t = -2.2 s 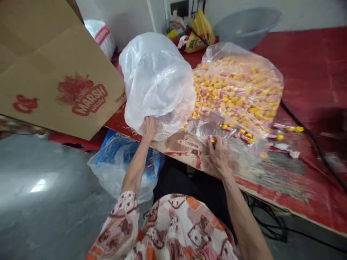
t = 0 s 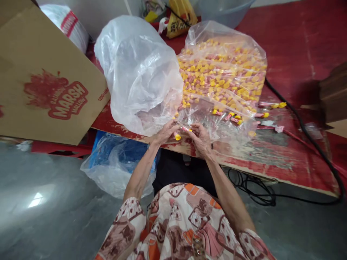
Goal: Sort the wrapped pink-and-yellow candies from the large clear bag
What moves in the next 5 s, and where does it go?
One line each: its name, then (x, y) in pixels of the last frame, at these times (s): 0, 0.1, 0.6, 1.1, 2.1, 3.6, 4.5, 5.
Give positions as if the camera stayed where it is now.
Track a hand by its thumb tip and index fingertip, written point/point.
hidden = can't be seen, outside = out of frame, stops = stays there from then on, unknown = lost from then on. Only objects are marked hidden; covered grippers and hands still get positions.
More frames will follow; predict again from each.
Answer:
wrapped pink-and-yellow candy: (187, 129) (187, 132) (199, 129) (201, 130) hidden hidden hidden hidden
wrapped pink-and-yellow candy: (177, 136) (179, 139) (188, 143) (187, 144) (188, 144) hidden (177, 137) (155, 136)
wrapped pink-and-yellow candy: hidden hidden hidden hidden hidden (202, 125) (193, 126) (193, 128)
left hand: (182, 125)/(178, 124) (184, 128)/(180, 126) (192, 132)/(192, 130) (191, 133)/(191, 132) (189, 132)/(192, 130) (187, 128)/(186, 128) (176, 126)/(174, 122) (150, 123)/(151, 121)
right hand: (187, 130)/(190, 126) (186, 131)/(188, 128) (212, 136)/(207, 133) (211, 136)/(206, 133) (214, 116)/(210, 113) (202, 123)/(201, 125) (193, 127)/(192, 129) (193, 128)/(192, 130)

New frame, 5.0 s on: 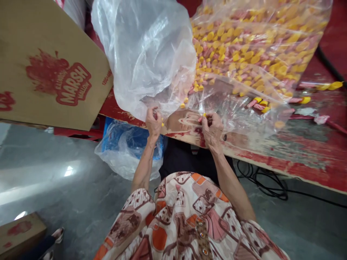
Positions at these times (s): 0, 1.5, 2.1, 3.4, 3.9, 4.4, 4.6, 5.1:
left hand: (156, 109)/(157, 107) (160, 106)/(159, 102) (200, 120)/(198, 117) (208, 123)/(211, 123) (201, 122)/(209, 118) (203, 125)/(212, 122) (203, 126)/(211, 123) (189, 118)/(193, 116)
right hand: (204, 115)/(203, 118) (209, 115)/(208, 115) (208, 114)/(205, 116) (209, 124)/(218, 118) (237, 117)/(233, 112) (246, 101)/(246, 100) (242, 101)/(241, 98) (226, 97)/(226, 100)

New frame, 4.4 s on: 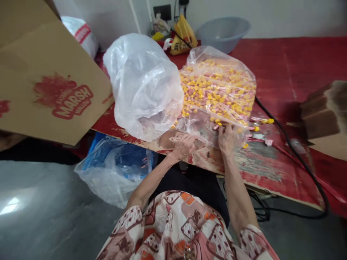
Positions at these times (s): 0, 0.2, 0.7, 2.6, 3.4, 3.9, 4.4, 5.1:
wrapped pink-and-yellow candy: hidden hidden (206, 125) hidden (192, 140) (198, 137) (196, 137) (188, 140)
left hand: (190, 144)/(197, 142) (190, 145)/(196, 143) (179, 137)/(182, 136) (168, 134)/(171, 130) (169, 137)/(173, 131) (155, 124)/(156, 120) (176, 134)/(176, 130) (181, 137)/(182, 137)
right hand: (221, 127)/(220, 126) (218, 127)/(217, 124) (206, 123)/(206, 125) unknown

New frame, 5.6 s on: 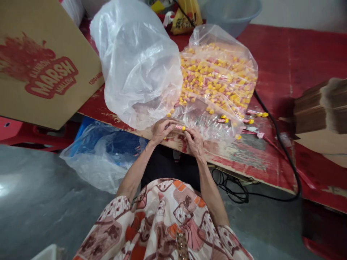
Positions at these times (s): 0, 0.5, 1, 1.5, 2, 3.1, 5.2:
left hand: (177, 125)/(177, 124) (177, 124)/(177, 125) (178, 125)/(178, 126) (179, 126)/(177, 126) (186, 130)/(185, 129) (184, 119)/(181, 124) (178, 131)/(183, 129)

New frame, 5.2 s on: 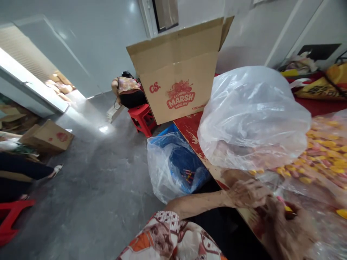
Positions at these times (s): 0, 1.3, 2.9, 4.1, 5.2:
wrapped pink-and-yellow candy: hidden (288, 211) (306, 219) (277, 200) hidden
left hand: (259, 196)/(266, 199) (252, 173)/(259, 173) (266, 181)/(256, 173) (283, 197)/(272, 190) (293, 210)/(292, 209)

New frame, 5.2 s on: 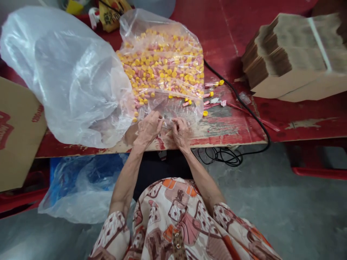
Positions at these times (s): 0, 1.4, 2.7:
wrapped pink-and-yellow candy: hidden (163, 122) (172, 118)
left hand: (162, 121)/(162, 121) (151, 124)/(153, 120) (160, 134)/(165, 130)
right hand: (174, 123)/(170, 121) (164, 123)/(161, 123) (171, 119)/(172, 117)

